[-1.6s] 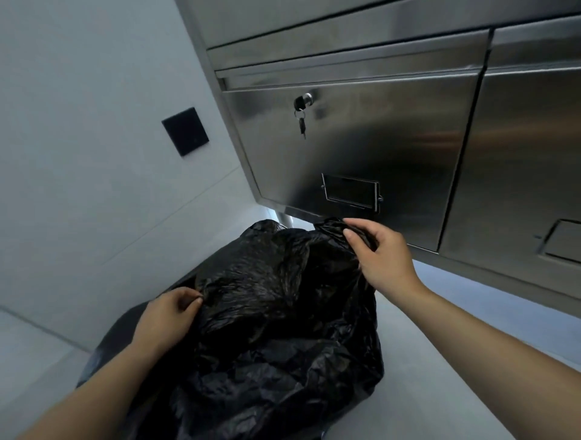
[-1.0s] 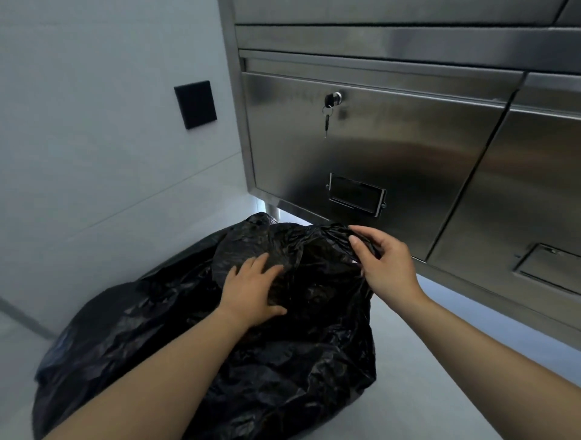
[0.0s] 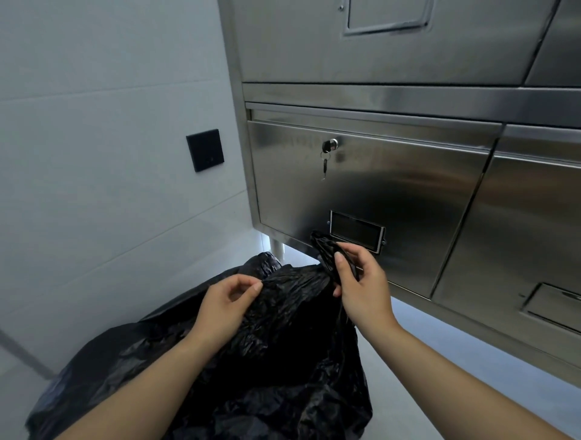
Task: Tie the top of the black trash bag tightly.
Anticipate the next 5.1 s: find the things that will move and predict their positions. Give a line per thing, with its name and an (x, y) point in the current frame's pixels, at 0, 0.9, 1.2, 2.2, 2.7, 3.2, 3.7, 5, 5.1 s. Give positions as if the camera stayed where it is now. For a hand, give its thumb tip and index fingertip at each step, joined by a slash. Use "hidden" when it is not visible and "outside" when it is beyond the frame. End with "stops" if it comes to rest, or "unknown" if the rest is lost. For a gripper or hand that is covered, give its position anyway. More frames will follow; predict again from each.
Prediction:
black trash bag: (250, 363) (263, 379) (277, 376) (320, 350) (317, 376) (282, 377) (282, 373) (280, 382) (280, 383)
left hand: (260, 286)/(263, 289) (328, 293)/(331, 283) (345, 288)/(353, 274) (283, 223)/(294, 234) (318, 256)/(322, 265) (305, 265)/(283, 232) (308, 278)/(303, 272) (303, 282)/(315, 282) (324, 284)/(321, 281)
right hand: (336, 253)/(334, 245) (344, 251)/(339, 243) (350, 247)/(345, 241) (520, 205)/(517, 202) (386, 245)/(382, 241) (323, 271)/(318, 263) (319, 298)/(322, 257) (338, 266)/(338, 268) (339, 265)/(339, 267)

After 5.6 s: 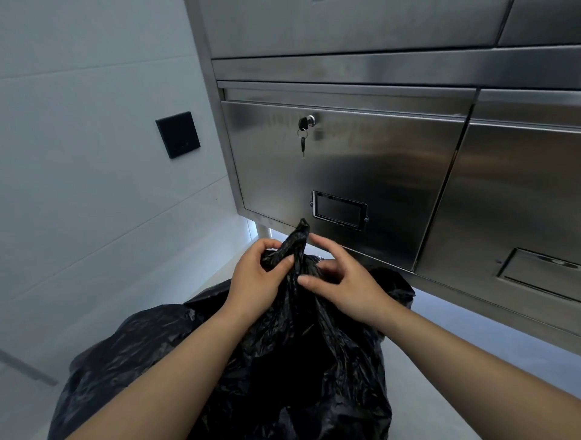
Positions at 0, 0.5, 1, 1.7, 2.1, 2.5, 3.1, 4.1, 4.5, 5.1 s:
black trash bag: (268, 358) (266, 356) (267, 357) (265, 354) (265, 356) (265, 354) (267, 354) (268, 350) (268, 351) (269, 346)
left hand: (292, 255)/(286, 248) (293, 260)/(294, 250) (295, 265)/(299, 248) (298, 268)/(299, 246) (308, 268)/(305, 254) (299, 267)/(302, 256) (319, 280)/(312, 251) (302, 250)/(302, 253) (298, 251)/(300, 249) (297, 255)/(294, 249)
right hand: (298, 278)/(307, 233) (303, 271)/(294, 235) (309, 262)/(302, 238) (307, 266)/(306, 233) (312, 258)/(310, 231) (309, 259)/(306, 243) (315, 248)/(313, 232) (299, 261)/(301, 246) (298, 256)/(302, 249) (326, 251)/(324, 249)

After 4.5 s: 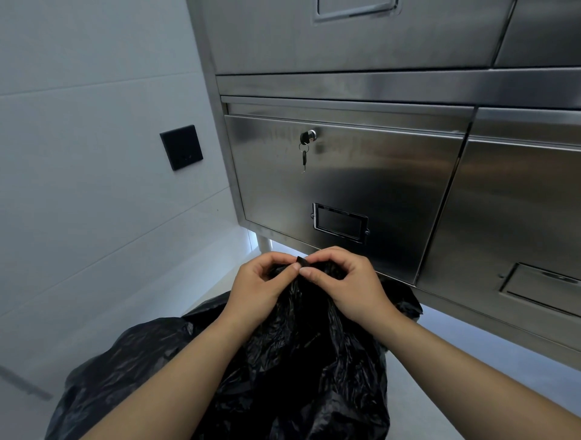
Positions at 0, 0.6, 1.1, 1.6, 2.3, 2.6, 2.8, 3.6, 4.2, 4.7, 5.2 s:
black trash bag: (268, 367) (269, 362) (270, 363) (274, 368) (256, 377) (262, 378) (262, 379) (261, 380) (246, 370) (246, 376) (251, 378)
left hand: (299, 265)/(301, 263) (297, 268)/(295, 262) (285, 266)/(288, 264) (303, 279)/(304, 273) (270, 291)/(273, 291) (283, 293)/(285, 297) (288, 293)/(290, 296) (293, 295)/(294, 291) (249, 280)/(251, 282) (270, 289)/(257, 294) (285, 312)/(285, 292)
right hand: (299, 270)/(303, 262) (327, 265)/(325, 262) (351, 278)/(347, 276) (340, 289)/(345, 283) (366, 299)/(370, 299) (346, 319)/(357, 320) (345, 311)/(350, 307) (349, 294)/(358, 294) (382, 288)/(387, 288) (369, 301)/(379, 304) (382, 323)/(385, 317)

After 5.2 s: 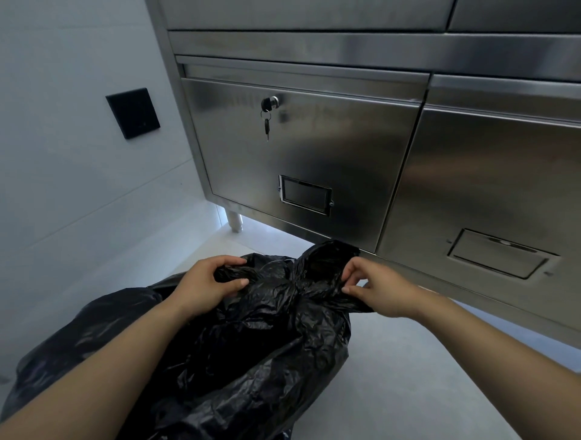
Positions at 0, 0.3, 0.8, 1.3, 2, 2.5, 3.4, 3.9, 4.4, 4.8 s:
black trash bag: (213, 345) (217, 346) (217, 337) (215, 340) (206, 338) (210, 335) (209, 339) (214, 333) (196, 361) (187, 359)
left hand: (247, 282)/(247, 263) (260, 286)/(256, 268) (250, 279)/(230, 277) (251, 267)/(250, 273) (208, 257)/(212, 263) (235, 240)/(241, 238) (261, 259)/(260, 259) (242, 252)/(243, 252) (225, 282)/(235, 266) (219, 287)/(225, 265)
right hand: (340, 288)/(343, 282) (337, 317)/(345, 295) (335, 265)/(332, 261) (330, 264)/(334, 259) (352, 258)/(350, 254) (300, 237)/(294, 233) (280, 258)/(270, 252) (273, 248)/(269, 240) (242, 293)/(237, 263) (227, 282)/(226, 274)

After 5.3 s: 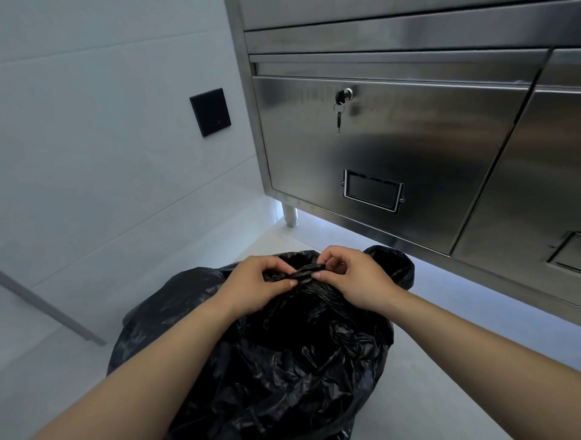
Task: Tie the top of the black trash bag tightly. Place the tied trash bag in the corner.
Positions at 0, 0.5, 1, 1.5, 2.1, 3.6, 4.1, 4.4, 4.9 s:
black trash bag: (268, 349) (273, 353) (267, 362) (271, 343) (266, 347) (257, 371) hidden hidden hidden
left hand: (296, 282)/(298, 276) (309, 294)/(315, 282) (296, 297)/(303, 287) (303, 293)/(316, 282) (306, 308)/(313, 279) (314, 316)/(311, 294) unknown
right hand: (311, 273)/(318, 270) (324, 281)/(321, 271) (341, 366)/(303, 288) (320, 300)/(310, 270) (321, 301)/(316, 276) (323, 304)/(316, 286) outside unknown

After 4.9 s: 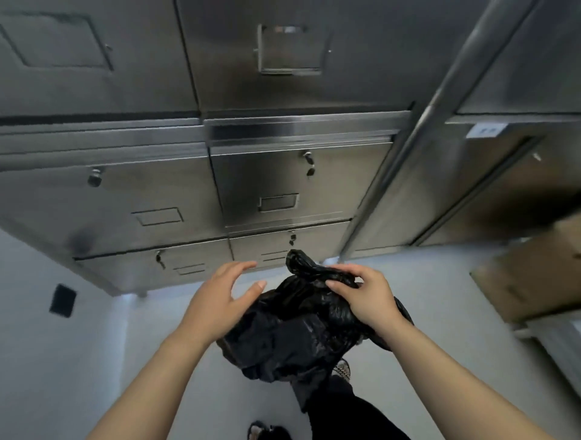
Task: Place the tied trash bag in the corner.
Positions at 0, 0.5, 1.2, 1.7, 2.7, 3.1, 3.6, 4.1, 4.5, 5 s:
black trash bag: (295, 331) (437, 283) outside outside outside outside outside outside outside outside
left hand: (263, 281)/(259, 261) (432, 230)/(417, 206) (567, 244)/(562, 241) outside outside outside outside outside outside outside
right hand: (325, 282)/(326, 270) (519, 223)/(533, 212) outside outside outside outside outside outside outside outside

